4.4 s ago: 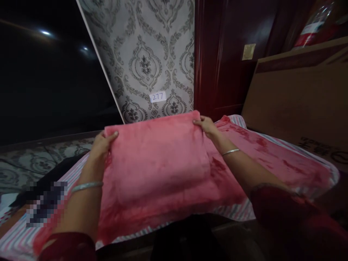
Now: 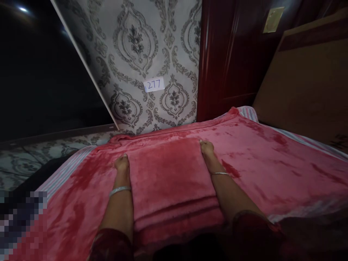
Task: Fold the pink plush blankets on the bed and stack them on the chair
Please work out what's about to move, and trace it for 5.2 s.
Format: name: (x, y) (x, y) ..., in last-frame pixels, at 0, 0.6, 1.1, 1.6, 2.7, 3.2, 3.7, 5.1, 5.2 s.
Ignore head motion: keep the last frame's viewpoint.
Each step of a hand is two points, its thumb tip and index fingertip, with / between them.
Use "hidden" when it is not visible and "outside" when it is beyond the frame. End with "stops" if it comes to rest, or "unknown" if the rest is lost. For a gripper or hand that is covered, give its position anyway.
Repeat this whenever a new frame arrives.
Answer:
right hand: (199, 140)/(198, 147) (204, 152)/(206, 158) (221, 172)/(223, 179) (226, 174)/(224, 177) (215, 197)/(206, 182) (190, 212)/(182, 193) (190, 211)/(182, 193) (198, 182)/(198, 166) (198, 181)/(198, 167)

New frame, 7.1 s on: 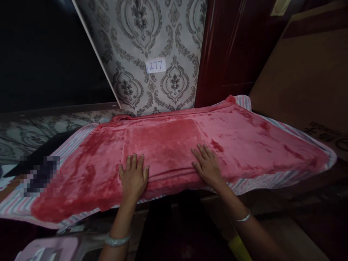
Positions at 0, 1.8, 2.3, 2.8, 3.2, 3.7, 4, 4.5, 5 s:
folded pink plush blanket: (165, 149) (164, 152) (164, 150) (165, 151) (176, 155) (175, 159) (175, 161) (177, 174) (175, 172)
left hand: (145, 165)/(142, 156) (121, 166)/(115, 159) unknown
right hand: (193, 162)/(191, 150) (212, 152)/(209, 143) (203, 140)/(200, 136) (197, 142)/(195, 135) (207, 131)/(204, 124) (223, 134)/(221, 134) (201, 181)/(194, 190) (195, 180)/(188, 175) (203, 189)/(196, 184)

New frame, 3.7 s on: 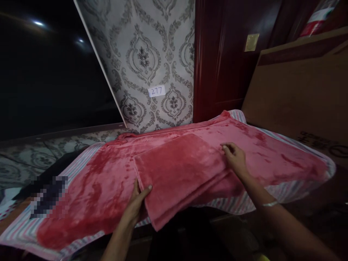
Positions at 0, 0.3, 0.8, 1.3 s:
folded pink plush blanket: (178, 173) (179, 175) (182, 188) (180, 186)
left hand: (153, 185)/(143, 173) (155, 184)/(145, 174) (163, 205)/(148, 196) (158, 205)/(150, 198)
right hand: (221, 147)/(219, 147) (205, 194)/(200, 204) (199, 193)/(192, 189) (208, 203)/(201, 198)

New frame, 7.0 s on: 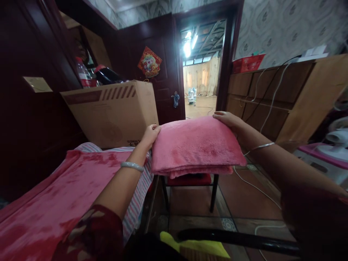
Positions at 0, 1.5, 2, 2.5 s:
folded pink plush blanket: (196, 145) (194, 147) (183, 152) (166, 160)
left hand: (161, 126)/(161, 126) (159, 166)/(156, 150) outside outside
right hand: (211, 116)/(209, 116) (189, 132)/(188, 128) unknown

